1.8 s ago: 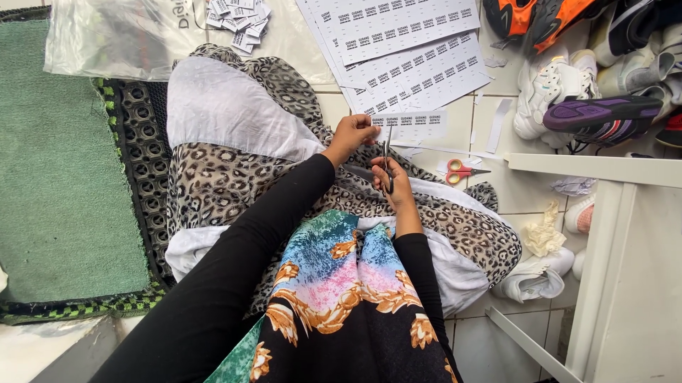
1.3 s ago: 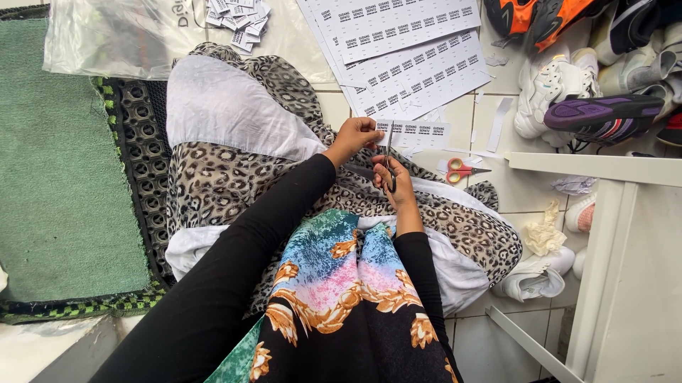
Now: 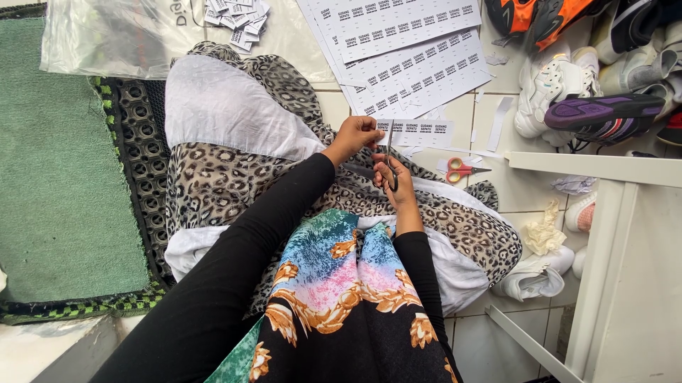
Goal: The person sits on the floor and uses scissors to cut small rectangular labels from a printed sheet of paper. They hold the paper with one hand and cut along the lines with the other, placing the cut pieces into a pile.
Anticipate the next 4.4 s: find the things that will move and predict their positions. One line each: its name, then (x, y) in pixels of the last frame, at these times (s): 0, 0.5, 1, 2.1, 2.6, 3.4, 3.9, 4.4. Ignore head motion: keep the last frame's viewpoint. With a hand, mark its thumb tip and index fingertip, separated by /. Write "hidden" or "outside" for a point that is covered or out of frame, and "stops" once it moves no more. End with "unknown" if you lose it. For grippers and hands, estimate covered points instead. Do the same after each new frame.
black-handled scissors: (389, 157) (388, 157) (388, 157) (387, 156) (388, 157) (392, 157) (395, 156) (407, 153)
strip of printed labels: (417, 132) (416, 132) (417, 130) (406, 143) stops
single small paper label: hidden hidden hidden (382, 138) (383, 142) (307, 37) hidden hidden
left hand: (382, 135)/(381, 131) (381, 134)/(381, 132) (381, 133)/(380, 132) (381, 142)/(377, 140) (384, 144)/(379, 143) (310, 42)/(311, 49) (335, 76)/(312, 55) (367, 129)/(366, 107)
right hand: (379, 161)/(375, 156) (378, 162)/(375, 156) (376, 162)/(376, 158) (375, 160)/(374, 161) (377, 158)/(376, 163) (377, 161)/(377, 160) (378, 161)/(381, 158) (388, 158)/(397, 150)

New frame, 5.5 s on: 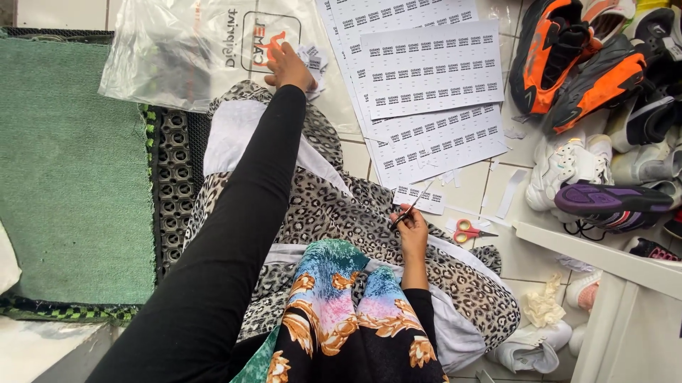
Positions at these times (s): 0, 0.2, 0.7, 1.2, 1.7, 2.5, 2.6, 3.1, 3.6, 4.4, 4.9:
pile of small paper labels: (307, 68) (327, 81) (330, 100) (322, 92) (326, 87) stops
left hand: (314, 85)/(289, 53) (326, 98)/(309, 60) (344, 126)/(328, 83) (345, 115)/(326, 75) (343, 110)/(328, 77) (337, 109)/(326, 75) (330, 101)/(324, 74) (327, 101)/(321, 75) stops

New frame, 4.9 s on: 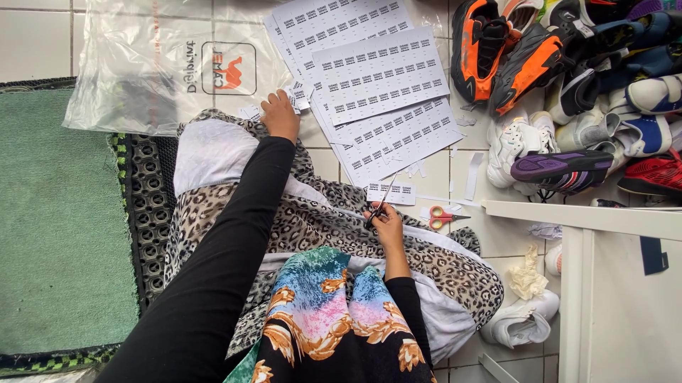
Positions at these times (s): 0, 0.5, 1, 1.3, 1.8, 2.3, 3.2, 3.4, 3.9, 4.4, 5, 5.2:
black-handled scissors: (382, 203) (381, 203) (382, 202) (382, 202) (382, 204) (381, 204) (386, 201) (388, 199) (402, 204) (406, 204) (419, 203) (424, 206)
left hand: (293, 116)/(278, 93) (285, 115)/(273, 95) (292, 114)/(286, 96) (291, 116)/(273, 95) (279, 110)/(270, 94) (276, 113)/(266, 92) (294, 115)/(279, 86) (318, 125)/(308, 93) (377, 214)/(370, 190) (364, 208)/(366, 196) (371, 199)/(366, 176) (369, 200)/(365, 176)
right hand: (362, 213)/(372, 203) (362, 213)/(372, 203) (362, 213)/(373, 204) (361, 213)/(371, 204) (362, 215)/(372, 205) (362, 215)/(371, 205) (366, 212)/(378, 201) (366, 210)/(378, 200) (387, 206)/(396, 200) (389, 206)/(398, 203) (401, 203)/(413, 199) (403, 204)/(417, 202)

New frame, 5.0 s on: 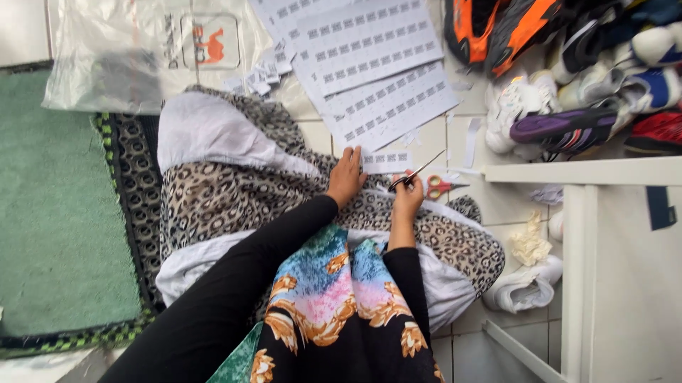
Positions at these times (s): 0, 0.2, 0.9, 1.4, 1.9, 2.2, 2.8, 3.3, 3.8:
black-handled scissors: (415, 173) (419, 176) (411, 176) (405, 180) (404, 179) (400, 178) (405, 178) (382, 185) (367, 184)
strip of printed labels: (386, 161) (385, 163) (390, 165) (367, 152) (371, 159) (373, 160) (371, 158) (370, 147) (378, 144)
left hand: (365, 171)/(359, 149) (363, 173)/(358, 149) (364, 169)/(362, 166) (347, 148)/(344, 146) (350, 153)/(346, 150) (352, 154)/(348, 151) (349, 152)/(345, 149) (346, 145)/(347, 129) (357, 151)/(353, 131)
right hand: (396, 175)/(408, 170) (398, 175)/(413, 173) (393, 175)/(404, 173) (390, 179)/(399, 177) (388, 182)/(397, 178) (383, 182)/(392, 179) (389, 181)/(397, 177) (358, 188)/(375, 187) (351, 190)/(359, 195)

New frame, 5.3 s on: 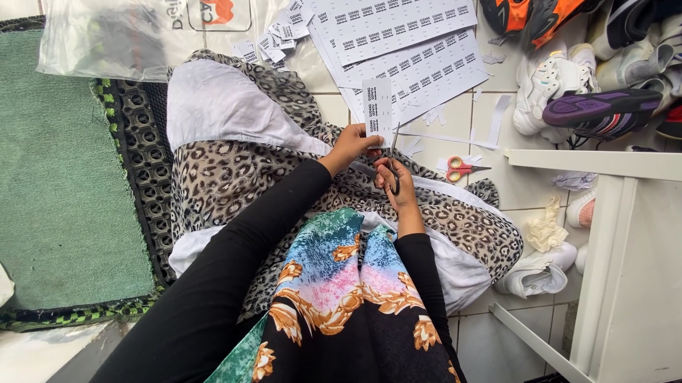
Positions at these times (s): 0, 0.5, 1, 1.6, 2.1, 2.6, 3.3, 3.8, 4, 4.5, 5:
black-handled scissors: (392, 160) (392, 159) (393, 156) (397, 155) (422, 157) (413, 156) (388, 161) (393, 161) (394, 160) (395, 161) (389, 162)
strip of printed labels: (377, 112) (379, 112) (378, 111) (380, 111) (402, 140) (391, 119) (398, 118) stops
left hand: (383, 140)/(382, 137) (383, 140)/(381, 138) (382, 139)/(381, 137) (381, 140)/(379, 134) (384, 158)/(385, 150) (376, 135)/(380, 114) (370, 123)/(369, 95) stops
right hand: (379, 165)/(378, 163) (380, 166)/(378, 162) (381, 164)/(378, 163) (383, 162)/(381, 160) (398, 155)/(410, 155) (389, 158)/(400, 157) (370, 171)/(376, 160) (374, 168)/(380, 160) (376, 169)/(381, 161) (377, 169)/(383, 164) (372, 172)/(375, 163)

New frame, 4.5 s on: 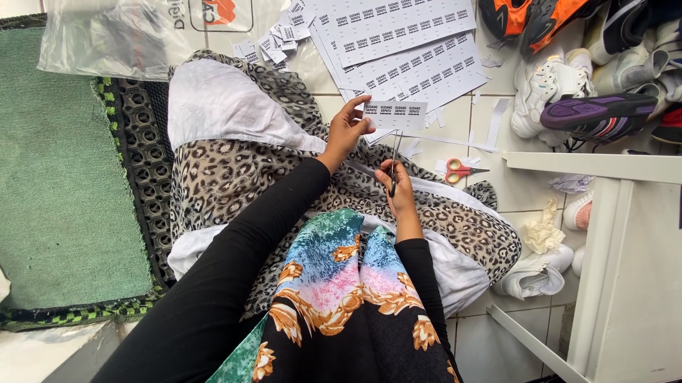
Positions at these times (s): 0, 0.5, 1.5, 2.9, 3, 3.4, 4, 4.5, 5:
strip of printed labels: (394, 115) (396, 115) (389, 105) (397, 114) (400, 117) (406, 131) (408, 136) stops
left hand: (367, 120)/(368, 95) (367, 121)/(366, 94) (362, 115)/(356, 91) (370, 121)/(370, 96) (373, 122)/(373, 99) (379, 131)/(382, 108) (382, 139)/(384, 115) stops

